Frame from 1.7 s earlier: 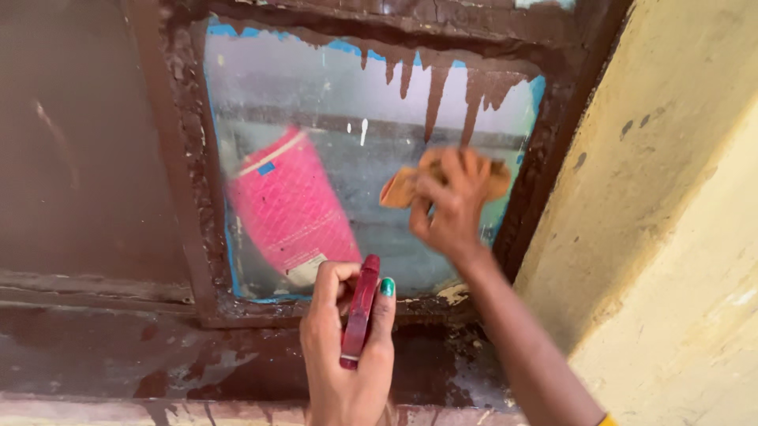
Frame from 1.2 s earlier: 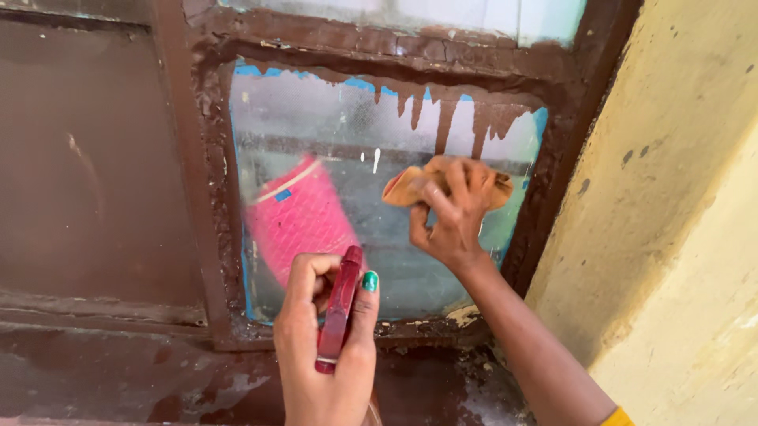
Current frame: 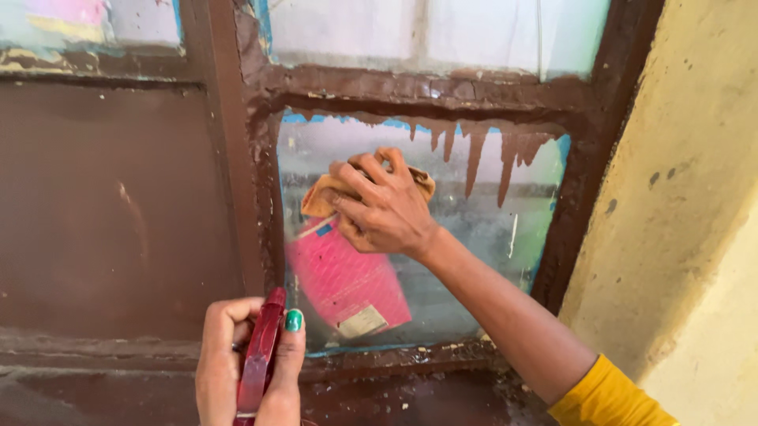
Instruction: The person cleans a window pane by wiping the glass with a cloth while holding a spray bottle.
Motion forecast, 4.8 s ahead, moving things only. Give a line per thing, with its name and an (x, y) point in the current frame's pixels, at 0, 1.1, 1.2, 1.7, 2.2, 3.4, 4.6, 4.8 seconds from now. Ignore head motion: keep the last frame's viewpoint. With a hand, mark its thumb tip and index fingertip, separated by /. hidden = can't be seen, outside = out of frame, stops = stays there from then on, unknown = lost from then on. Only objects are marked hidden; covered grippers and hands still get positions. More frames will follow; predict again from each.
orange cloth: (367, 192) (379, 225) (380, 228) (393, 232) (393, 230) (362, 197) (306, 180) (311, 183)
spray bottle with red trigger head: (261, 379) (343, 347) (366, 338) (406, 320) (432, 319) (504, 342) (394, 345) (399, 350)
left hand: (296, 314)/(269, 311) (351, 277)/(341, 273) (371, 256)/(358, 255) (405, 251)/(398, 248) (446, 258)/(436, 257) (391, 215)/(358, 186) (325, 198)/(304, 169) (331, 200)/(318, 172)
right hand: (347, 213)/(329, 191) (368, 252)/(351, 231) (365, 258)/(355, 221) (418, 284)/(413, 255) (471, 307)/(442, 282) (474, 354)/(482, 301) (357, 351)/(367, 303) (361, 353)/(363, 321)

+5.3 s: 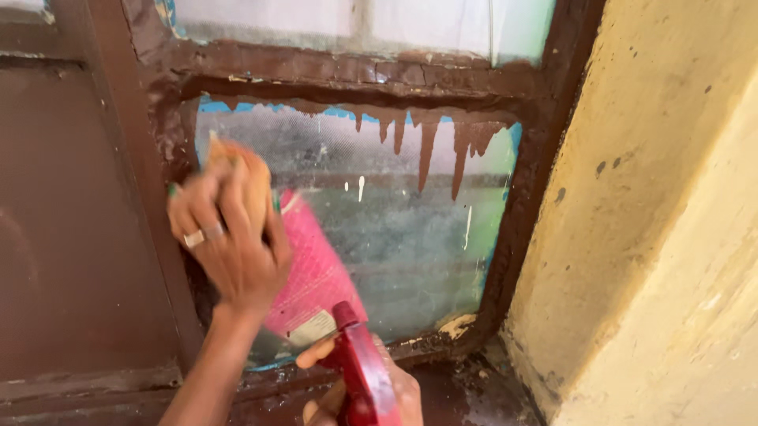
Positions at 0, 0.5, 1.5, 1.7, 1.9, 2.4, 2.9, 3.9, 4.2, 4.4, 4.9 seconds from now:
orange cloth: (240, 183) (255, 190) (259, 170) (261, 166) (298, 205) (337, 222) (365, 170) (241, 145) (239, 196) (218, 154) (232, 149)
spray bottle with red trigger head: (365, 385) (386, 393) (415, 399) (412, 398) (450, 390) (448, 391) (464, 397) (412, 403) (397, 403) (390, 410) (398, 405)
left hand: (279, 205)/(252, 173) (283, 207)/(258, 175) (288, 198)/(272, 166) (289, 198)/(265, 166) (312, 231)/(303, 195) (342, 242)/(352, 213) (368, 195)/(369, 169) (275, 176)/(251, 146) (264, 203)/(239, 176) (246, 180)/(219, 150) (257, 172)/(233, 137)
right hand: (322, 396)/(328, 351) (340, 417)/(350, 353) (394, 407)/(385, 358) (422, 365)/(377, 363) (392, 393)/(415, 343) (389, 412)/(401, 374) (418, 410)/(425, 371) (401, 394)/(377, 376) (402, 371)/(363, 360) outside/(352, 393) outside/(359, 381)

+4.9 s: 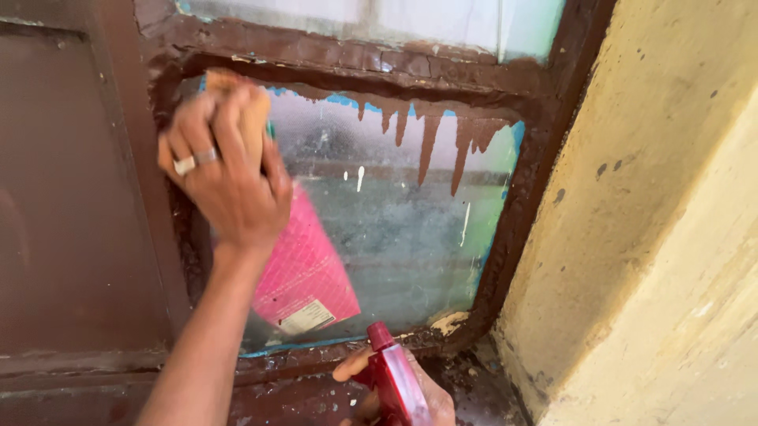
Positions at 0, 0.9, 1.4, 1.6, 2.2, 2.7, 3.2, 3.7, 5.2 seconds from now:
orange cloth: (240, 115) (232, 98) (269, 106) (302, 217) (289, 172) (230, 159) (259, 175) (298, 143) (295, 186)
spray bottle with red trigger head: (396, 388) (391, 393) (406, 392) (408, 384) (405, 385) (375, 395) (407, 390) (426, 388) (396, 338)
left hand: (266, 141)/(243, 102) (259, 135)/(234, 92) (291, 137)/(275, 99) (318, 225)/(312, 197) (305, 191)/(290, 154) (259, 176)/(230, 146) (280, 188)/(259, 158) (313, 179)/(303, 139) (305, 209)/(301, 176)
right hand: (350, 408)/(357, 362) (387, 369)/(355, 360) (364, 403)/(364, 365) (387, 368)/(366, 361) (385, 373)/(369, 362) (356, 376)/(341, 357) (365, 404)/(366, 350) (387, 403)/(385, 354) (378, 321)/(366, 296)

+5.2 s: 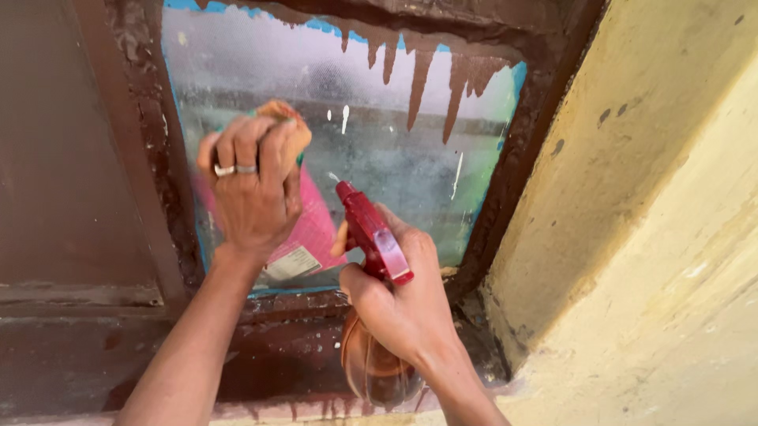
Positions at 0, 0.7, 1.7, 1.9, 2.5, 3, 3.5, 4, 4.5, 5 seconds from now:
orange cloth: (282, 136) (250, 140) (272, 166) (272, 99) (298, 148) (261, 148) (233, 143) (243, 153) (308, 160) (319, 138)
spray bottle with red trigger head: (375, 290) (349, 311) (365, 324) (368, 330) (368, 336) (349, 331) (338, 339) (354, 329) (381, 320) (388, 334)
left hand: (293, 162)/(287, 125) (266, 160)/(253, 128) (294, 184)/(274, 147) (290, 137)/(269, 93) (307, 177)/(301, 139) (279, 169)/(264, 139) (243, 161)/(233, 135) (256, 173)/(238, 138) (313, 182)/(304, 145) (323, 157)/(313, 122)
right hand: (358, 272)/(347, 247) (327, 300)/(316, 274) (343, 312)/(332, 282) (347, 320)/(336, 289) (346, 317)/(338, 295) (330, 323)/(319, 291) (320, 340)/(309, 302) (336, 323)/(325, 290) (365, 306)/(355, 280) (372, 319)/(360, 293)

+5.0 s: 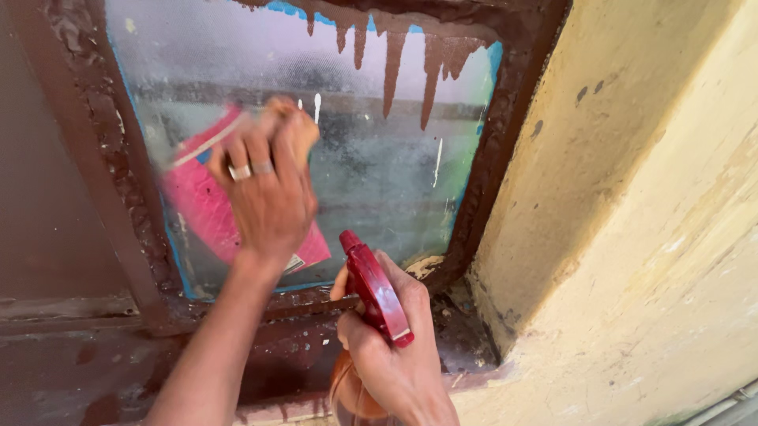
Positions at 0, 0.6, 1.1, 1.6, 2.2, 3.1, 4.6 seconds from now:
orange cloth: (291, 134) (319, 152) (334, 134) (340, 153) (359, 125) (304, 144) (191, 159)
spray bottle with red trigger head: (371, 334) (393, 320) (406, 317) (448, 297) (447, 289) (384, 299) (288, 301)
left hand: (297, 154)/(284, 117) (322, 169)/(319, 124) (335, 150)/(333, 105) (346, 164)/(349, 124) (355, 143)/(362, 104) (310, 164)/(314, 121) (209, 177)/(189, 138)
right hand: (354, 319)/(340, 293) (376, 312)/(361, 285) (390, 311)/(380, 283) (433, 279)/(427, 247) (434, 276)/(429, 241) (369, 286)/(358, 260) (270, 296)/(261, 270)

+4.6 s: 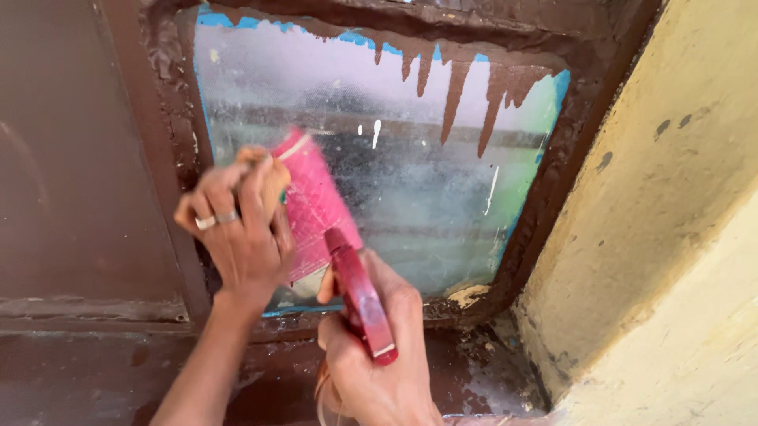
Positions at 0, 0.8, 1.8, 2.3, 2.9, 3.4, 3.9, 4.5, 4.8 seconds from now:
orange cloth: (263, 180) (254, 159) (320, 151) (348, 165) (375, 187) (405, 179) (430, 164) (443, 122) (465, 173)
spray bottle with red trigger head: (358, 337) (343, 347) (381, 348) (415, 343) (474, 333) (490, 338) (504, 332) (544, 336) (549, 331)
left hand: (277, 197)/(264, 159) (279, 181)/(258, 142) (328, 178)/(314, 132) (354, 189)/(352, 143) (377, 201)/(386, 167) (407, 194)/(415, 160) (428, 186)/(436, 149) (446, 153)/(453, 117) (463, 190)/(478, 156)
right hand: (339, 329)/(332, 302) (327, 340)/(315, 304) (365, 347)/(354, 316) (399, 325)/(391, 290) (460, 314)/(454, 288) (473, 316)/(472, 293) (485, 314)/(484, 292) (524, 313)/(523, 284) (531, 308)/(528, 281)

